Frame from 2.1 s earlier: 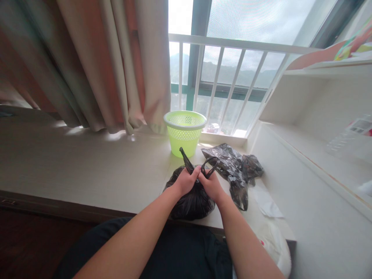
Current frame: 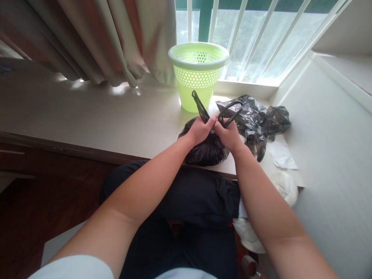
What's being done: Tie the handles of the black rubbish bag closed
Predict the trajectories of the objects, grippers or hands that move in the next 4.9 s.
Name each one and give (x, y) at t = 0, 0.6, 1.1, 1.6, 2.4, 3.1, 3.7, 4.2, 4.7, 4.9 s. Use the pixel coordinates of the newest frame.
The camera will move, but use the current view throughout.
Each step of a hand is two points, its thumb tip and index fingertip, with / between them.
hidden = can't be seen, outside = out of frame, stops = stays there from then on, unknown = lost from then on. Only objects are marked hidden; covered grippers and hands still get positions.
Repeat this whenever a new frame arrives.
left hand: (219, 113)/(215, 124) (220, 112)/(216, 122) (219, 112)/(214, 125) (220, 113)/(214, 124) (219, 113)/(212, 126) (223, 113)/(219, 127) (223, 113)/(220, 127) (214, 112)/(207, 123) unknown
right hand: (211, 119)/(217, 132) (212, 119)/(217, 132) (212, 119)/(219, 132) (212, 120)/(218, 132) (212, 120)/(219, 132) (213, 120)/(221, 133) (214, 120)/(222, 132) (223, 114)/(226, 124) (226, 110)/(226, 125) (235, 106)/(231, 125)

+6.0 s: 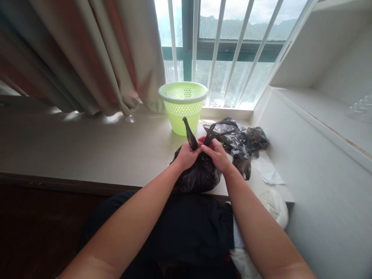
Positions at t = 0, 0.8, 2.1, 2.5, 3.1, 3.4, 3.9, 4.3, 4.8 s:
full black rubbish bag: (198, 170) (198, 170) (202, 165) (205, 166) (204, 167) stops
left hand: (208, 147)/(208, 148) (208, 146)/(208, 148) (212, 134)/(202, 145) (214, 137)/(205, 147) (211, 138)/(207, 150) stops
right hand: (200, 146)/(200, 141) (204, 147)/(199, 146) (214, 134)/(212, 141) (212, 136)/(211, 144) stops

